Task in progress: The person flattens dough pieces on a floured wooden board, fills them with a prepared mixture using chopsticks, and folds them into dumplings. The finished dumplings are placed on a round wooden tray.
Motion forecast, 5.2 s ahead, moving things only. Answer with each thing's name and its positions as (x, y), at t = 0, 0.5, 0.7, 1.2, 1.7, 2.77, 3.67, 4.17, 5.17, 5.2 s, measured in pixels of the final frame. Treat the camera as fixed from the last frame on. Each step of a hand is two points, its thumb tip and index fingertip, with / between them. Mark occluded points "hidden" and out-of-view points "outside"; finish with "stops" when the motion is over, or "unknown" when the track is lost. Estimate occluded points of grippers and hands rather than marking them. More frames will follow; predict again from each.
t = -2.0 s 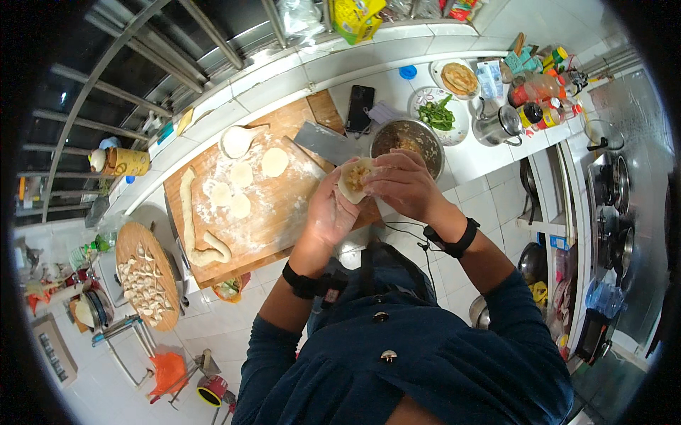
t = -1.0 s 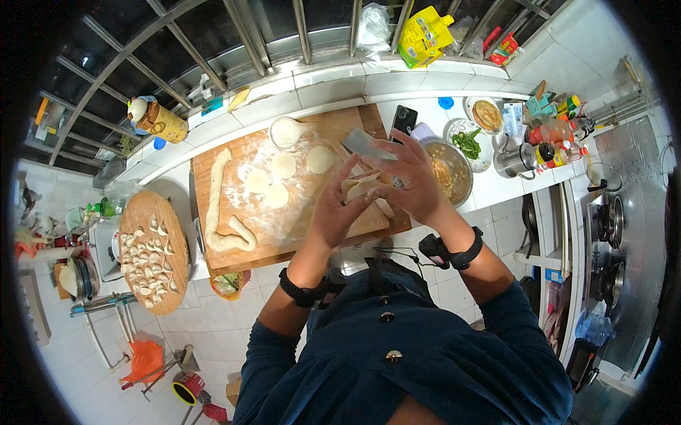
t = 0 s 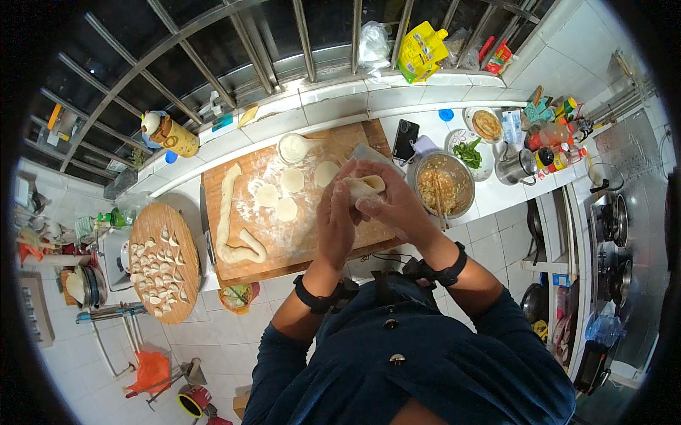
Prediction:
dumpling wrapper with filling: (365, 187) (347, 188) (339, 188) (320, 189) (307, 203) (281, 213) (241, 236) (157, 236) stops
left hand: (342, 184)/(355, 164) (340, 190)/(349, 168) (335, 190)/(350, 174) (330, 207)/(330, 178) (307, 204)/(314, 182) (297, 223)/(286, 190) (246, 244)/(238, 218) (159, 237)/(159, 235) (270, 197)/(268, 198) (270, 196)/(269, 197)
right hand: (358, 194)/(357, 171) (351, 194)/(349, 188) (350, 194)/(341, 182) (331, 205)/(315, 201) (323, 205)/(318, 191) (286, 222)/(283, 215) (245, 252)/(236, 238) (320, 257)/(313, 243) (354, 256)/(352, 242) (360, 256)/(359, 242)

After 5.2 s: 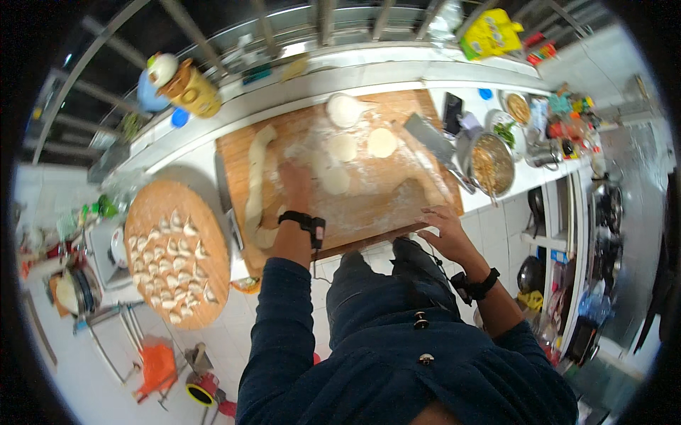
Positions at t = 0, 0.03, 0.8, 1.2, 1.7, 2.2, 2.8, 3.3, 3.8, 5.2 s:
round dumpling wrapper: (309, 161) (308, 161) (306, 142) (336, 137) (411, 161) (451, 170) (452, 172) (463, 169) (468, 165) (471, 166)
pair of wooden chopsticks: (490, 178) (490, 178) (487, 175) (496, 165) (497, 185) (490, 194) (496, 191) (510, 188) (523, 188) (514, 190)
left hand: (302, 165)/(297, 166) (301, 164)/(298, 165) (293, 136)/(293, 130) (319, 141)/(325, 130) (400, 156)/(403, 148) (441, 155)/(447, 153) (445, 158)/(448, 158) (456, 157)/(460, 156) (462, 153)/(467, 154) (463, 155)/(469, 155)
right hand: (421, 234)/(419, 219) (427, 235)/(426, 220) (498, 191)/(498, 193) (502, 162)/(501, 161) (499, 181)/(497, 181) (501, 192)/(497, 193) (502, 187)/(498, 186) (520, 190)/(516, 188) (529, 192)/(525, 189) (522, 196)/(520, 192)

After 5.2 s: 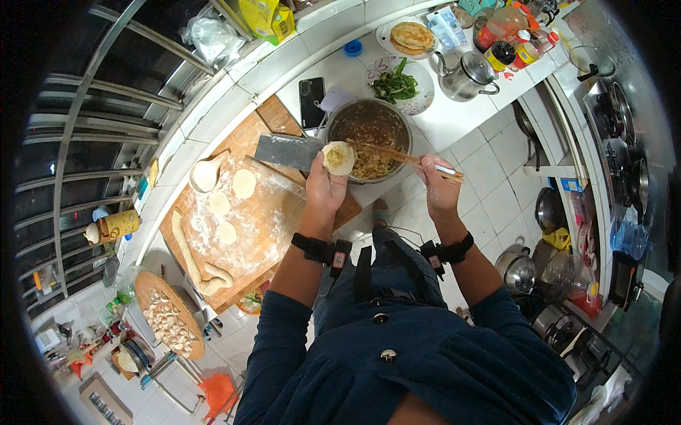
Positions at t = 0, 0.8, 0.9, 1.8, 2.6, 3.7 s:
round dumpling wrapper: (337, 158) (338, 157) (340, 156) (328, 184) (272, 220) (190, 263)
pair of wooden chopsticks: (410, 160) (407, 166) (404, 167) hidden (375, 154) (375, 154)
left hand: (319, 153)/(334, 145) (320, 151)/(333, 142) (322, 150)/(335, 141) (311, 173)/(335, 165) (293, 231)/(268, 180) (193, 264)/(183, 246)
right hand: (428, 161)/(426, 156) (417, 172)/(415, 168) (418, 174)/(415, 169) (358, 190)/(347, 186) (281, 223)/(275, 215) (198, 265)/(194, 255)

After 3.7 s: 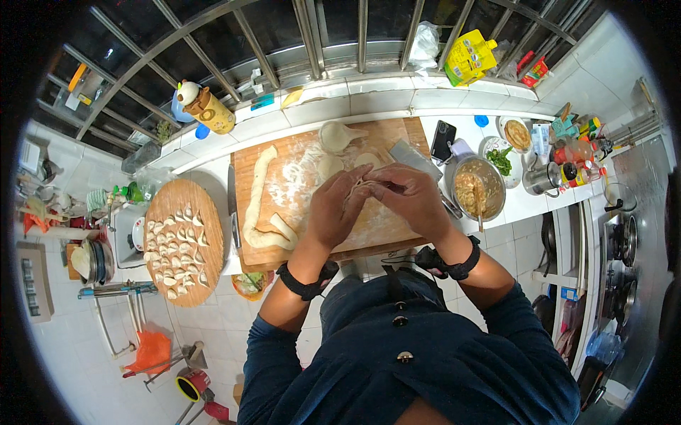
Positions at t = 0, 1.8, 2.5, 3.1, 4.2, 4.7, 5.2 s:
round dumpling wrapper: (360, 186) (252, 223) (209, 254) hidden hidden hidden hidden
left hand: (366, 188)/(366, 167) (248, 223)/(250, 217) (213, 255)/(203, 254) (209, 248)/(207, 248) (223, 241)/(202, 239) (322, 198)/(315, 196) (308, 180)/(308, 175)
right hand: (375, 191)/(370, 181) (323, 206)/(321, 195) (360, 233)/(358, 230) (360, 234)/(357, 230) (369, 234)/(368, 230) (442, 245)/(439, 242) (474, 217)/(477, 219)

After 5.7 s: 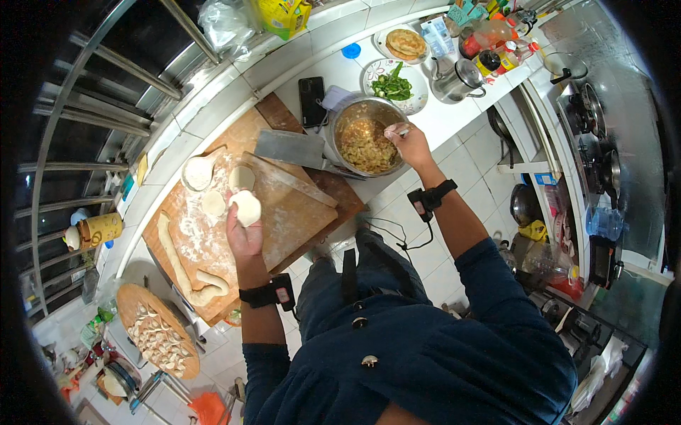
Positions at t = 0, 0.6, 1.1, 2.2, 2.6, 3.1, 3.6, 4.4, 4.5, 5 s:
round dumpling wrapper: (245, 207) (319, 184) (347, 160) (361, 155) (353, 152) (354, 150) (345, 149) (347, 153) (346, 153) (330, 159)
pair of wooden chopsticks: (389, 135) (409, 153) (413, 146) (422, 141) (426, 153) (422, 154) (422, 153) (411, 153) (412, 152) (387, 158)
left hand: (232, 206)/(231, 190) (307, 177)/(314, 170) (329, 154)/(339, 149) (342, 147)/(356, 143) (335, 147)/(348, 142) (334, 145)/(348, 140) (327, 144)/(341, 139) (328, 149)/(344, 142) (327, 149)/(343, 142) (308, 154)/(325, 145)
right hand: (387, 133)/(390, 132) (405, 147)/(403, 149) (424, 146)/(420, 142) (422, 146)/(420, 141) (433, 155)/(432, 151) (429, 158)/(426, 154) (432, 157)/(429, 153) (431, 152)/(428, 147) (433, 151)/(430, 145) (392, 172)/(385, 166)

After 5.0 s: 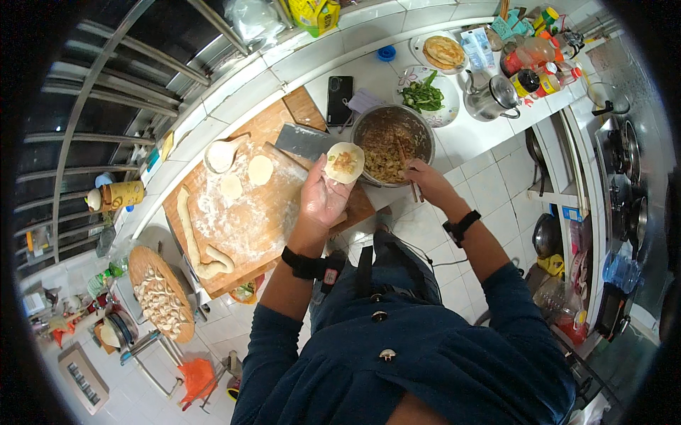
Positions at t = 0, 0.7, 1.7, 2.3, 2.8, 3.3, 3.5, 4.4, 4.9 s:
round dumpling wrapper: (344, 163) (292, 206) (206, 246) (210, 245) hidden hidden hidden (189, 321) (182, 327)
left hand: (322, 155)/(341, 148) (302, 201)/(308, 175) (230, 229)/(225, 205) (201, 236)/(213, 204) (215, 238)/(223, 215) (179, 293)/(175, 266) (179, 286)/(173, 263) (192, 318)/(190, 317) (182, 295)/(177, 294)
right hand: (409, 184)/(403, 176) (309, 197)/(307, 187) (230, 228)/(225, 218) (216, 245)/(215, 217) (208, 243)/(207, 230) (179, 285)/(178, 279) (172, 289)/(172, 276) (267, 253)/(266, 246) (300, 237)/(303, 228)

